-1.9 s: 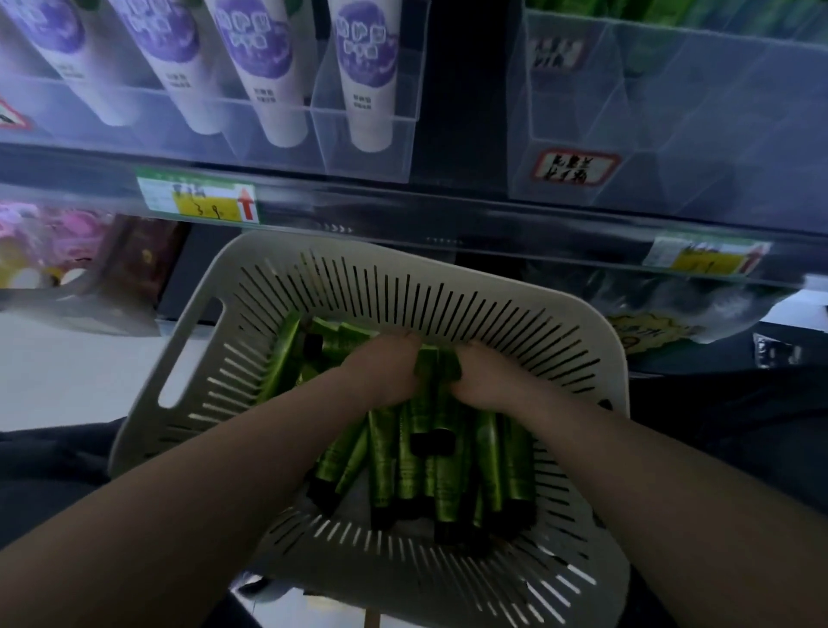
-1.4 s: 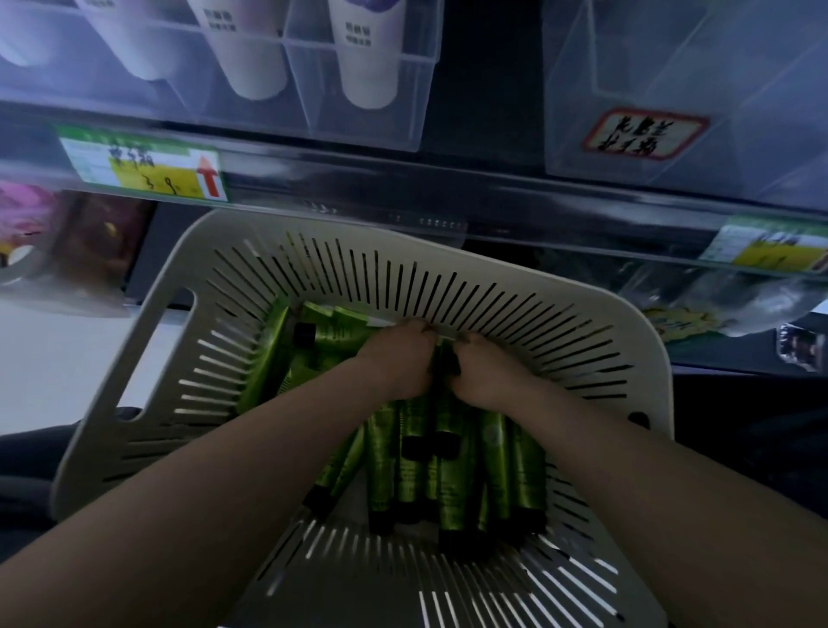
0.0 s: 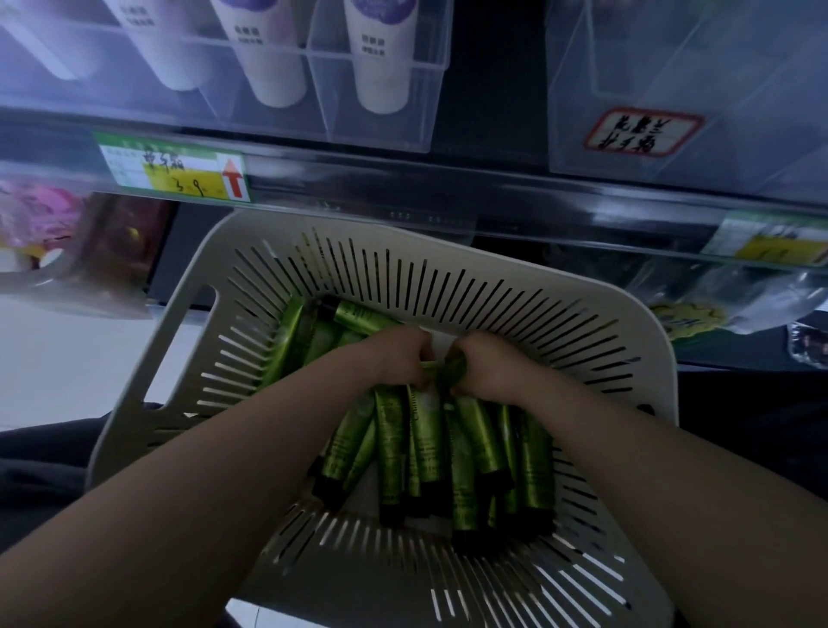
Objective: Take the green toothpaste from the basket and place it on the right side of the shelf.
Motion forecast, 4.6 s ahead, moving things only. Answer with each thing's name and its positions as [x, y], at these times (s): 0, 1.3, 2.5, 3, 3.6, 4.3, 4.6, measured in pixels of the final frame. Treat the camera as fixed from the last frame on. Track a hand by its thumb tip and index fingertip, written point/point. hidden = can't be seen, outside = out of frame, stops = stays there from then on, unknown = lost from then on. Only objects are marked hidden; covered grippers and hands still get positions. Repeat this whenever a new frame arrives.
green toothpaste tube: [427, 434] [488, 406] outside outside outside outside outside
green toothpaste tube: [480, 438] [573, 426] outside outside outside outside outside
left hand: [430, 387]/[431, 364] [491, 327]/[508, 306] unknown
right hand: [451, 390]/[455, 377] [582, 352]/[576, 339] unknown

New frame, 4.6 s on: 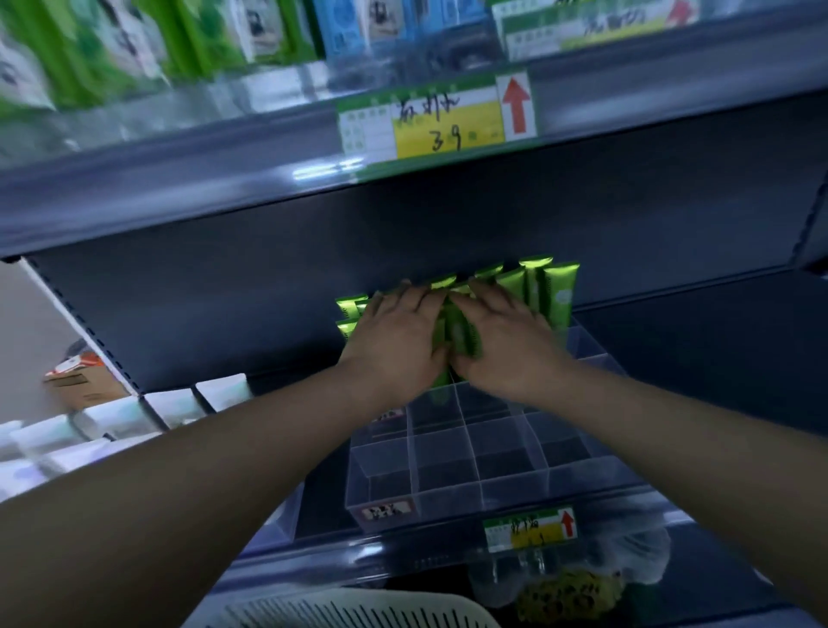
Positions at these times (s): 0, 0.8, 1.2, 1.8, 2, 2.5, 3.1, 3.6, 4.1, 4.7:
left hand: [448, 339]/[444, 280] [334, 514]/[310, 401] outside/[275, 521] outside outside outside outside outside outside outside
right hand: [446, 351]/[446, 282] [340, 537]/[335, 419] outside/[300, 538] outside outside outside outside outside outside outside

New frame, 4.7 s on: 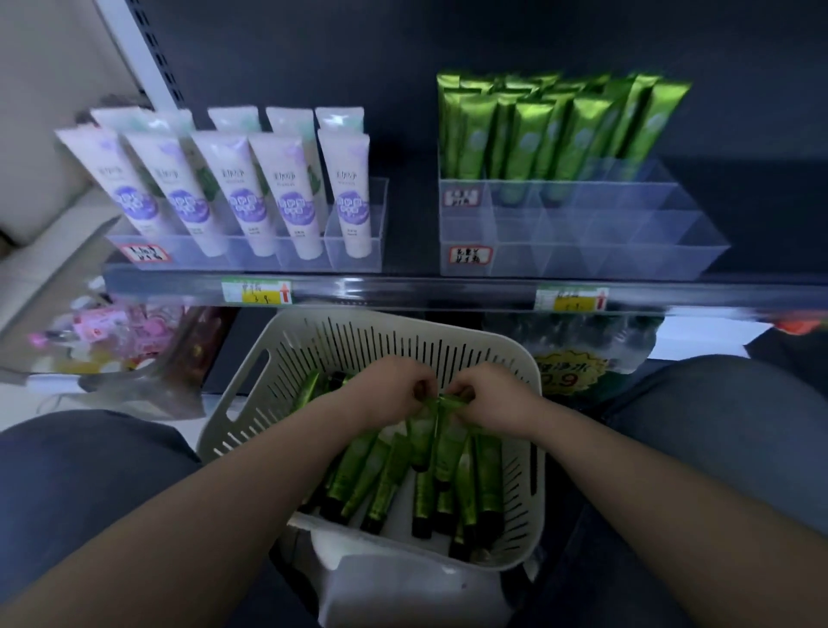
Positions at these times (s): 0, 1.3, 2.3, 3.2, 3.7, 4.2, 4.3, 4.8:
green toothpaste tube: [422, 434] [616, 197] [664, 89] [599, 149] [601, 142] [600, 137] stops
green toothpaste tube: [449, 443] [665, 202] [704, 92] [622, 147] [621, 144] [623, 132] stops
left hand: [425, 406]/[434, 395] [617, 150]/[628, 138] [666, 53]/[676, 48] [603, 108]/[621, 93] [604, 95]/[632, 80] [605, 113]/[629, 70] [598, 119]/[622, 73] [530, 174]/[544, 98]
right hand: [451, 413]/[441, 401] [636, 170]/[639, 147] [699, 67]/[703, 51] [641, 113]/[625, 101] [644, 111]/[639, 85] [625, 119]/[637, 53] [612, 121]/[627, 49] [538, 185]/[547, 89]

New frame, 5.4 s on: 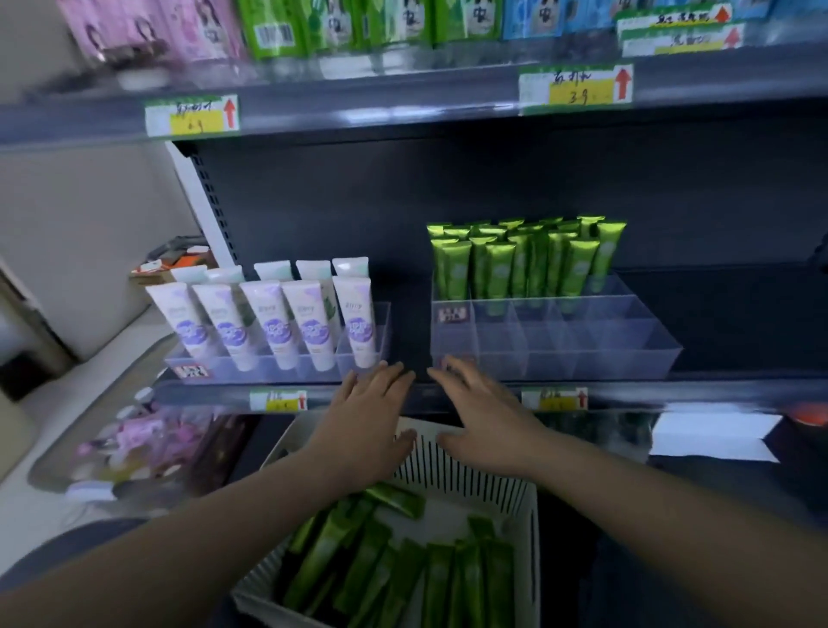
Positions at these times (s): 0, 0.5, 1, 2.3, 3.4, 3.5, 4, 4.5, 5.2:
green toothpaste tube: [361, 570] [361, 570] [361, 570] [344, 605] [367, 543] [375, 530] [434, 456] [505, 378] [613, 271]
green toothpaste tube: [437, 585] [437, 585] [437, 585] [428, 609] [432, 546] [435, 534] [471, 462] [550, 394] [664, 276]
left hand: [421, 423]/[416, 357] [380, 504]/[381, 449] [360, 537]/[370, 507] [374, 542]/[378, 537] [388, 507]/[398, 498] [398, 495]/[407, 487] [446, 423]/[462, 410] [507, 343]/[527, 333] [605, 228]/[625, 213]
right hand: [428, 433]/[426, 360] [410, 515]/[402, 450] [424, 546]/[414, 511] [425, 579]/[427, 542] [437, 522]/[435, 510] [439, 511]/[438, 494] [472, 433]/[466, 424] [539, 358]/[536, 357] [647, 240]/[640, 230]

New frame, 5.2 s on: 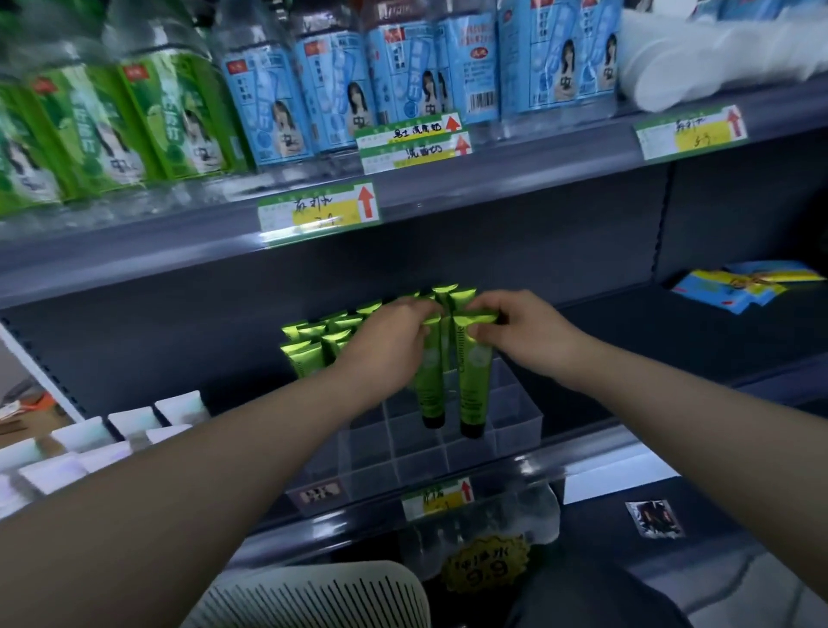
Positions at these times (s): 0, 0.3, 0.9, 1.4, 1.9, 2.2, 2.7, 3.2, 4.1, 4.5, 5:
green toothpaste tube: [430, 373] [449, 333] [460, 317] [458, 342] [457, 344] [456, 339] [451, 335] stops
green toothpaste tube: [474, 373] [486, 341] [481, 311] [476, 331] stops
left hand: [424, 321]/[443, 300] [443, 290]/[461, 274] [453, 281]/[462, 286] [448, 304]/[461, 302] [447, 307]/[461, 295] [446, 308]/[456, 286] [417, 360]/[416, 303] [336, 437]/[325, 359] outside/[212, 537] outside/[218, 606] outside
right hand: [464, 327]/[454, 319] [477, 297]/[468, 294] [476, 278]/[468, 277] [473, 303]/[462, 303] [471, 308]/[462, 295] [460, 317]/[458, 284] [412, 362]/[412, 300] [326, 449]/[328, 359] outside/[231, 550] outside/[247, 613] outside

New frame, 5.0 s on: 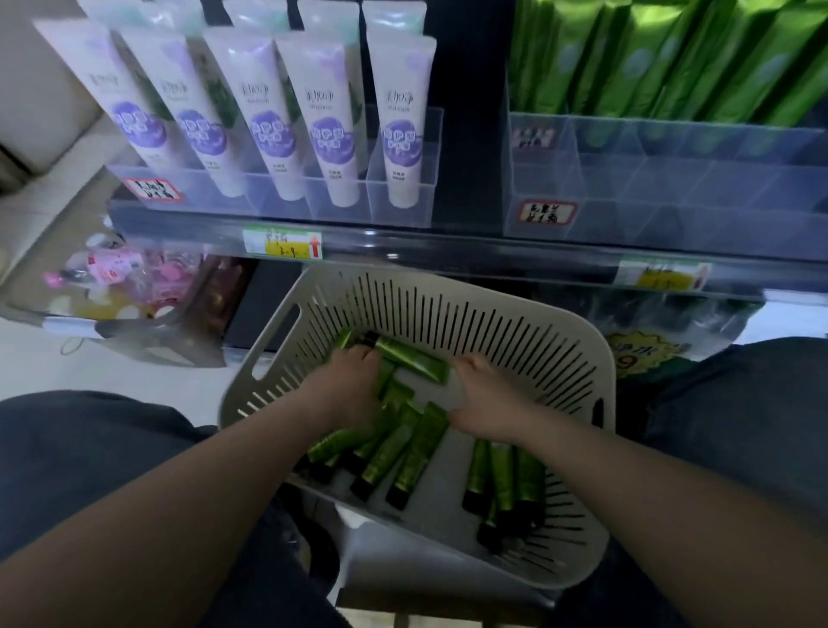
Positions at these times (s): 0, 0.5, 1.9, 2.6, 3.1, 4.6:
green toothpaste tube: [347, 438] [362, 445] [336, 443] [399, 407] [493, 335] [590, 10]
green toothpaste tube: [418, 453] [413, 456] [434, 460] [478, 423] [584, 347] outside
left hand: [392, 404]/[385, 353] [395, 408]/[396, 392] [380, 394]/[375, 392] [401, 362]/[417, 358] [483, 268]/[501, 258] outside
right hand: [443, 415]/[440, 366] [433, 423]/[441, 423] [437, 428]/[433, 415] [475, 386]/[466, 366] [561, 294]/[555, 273] outside

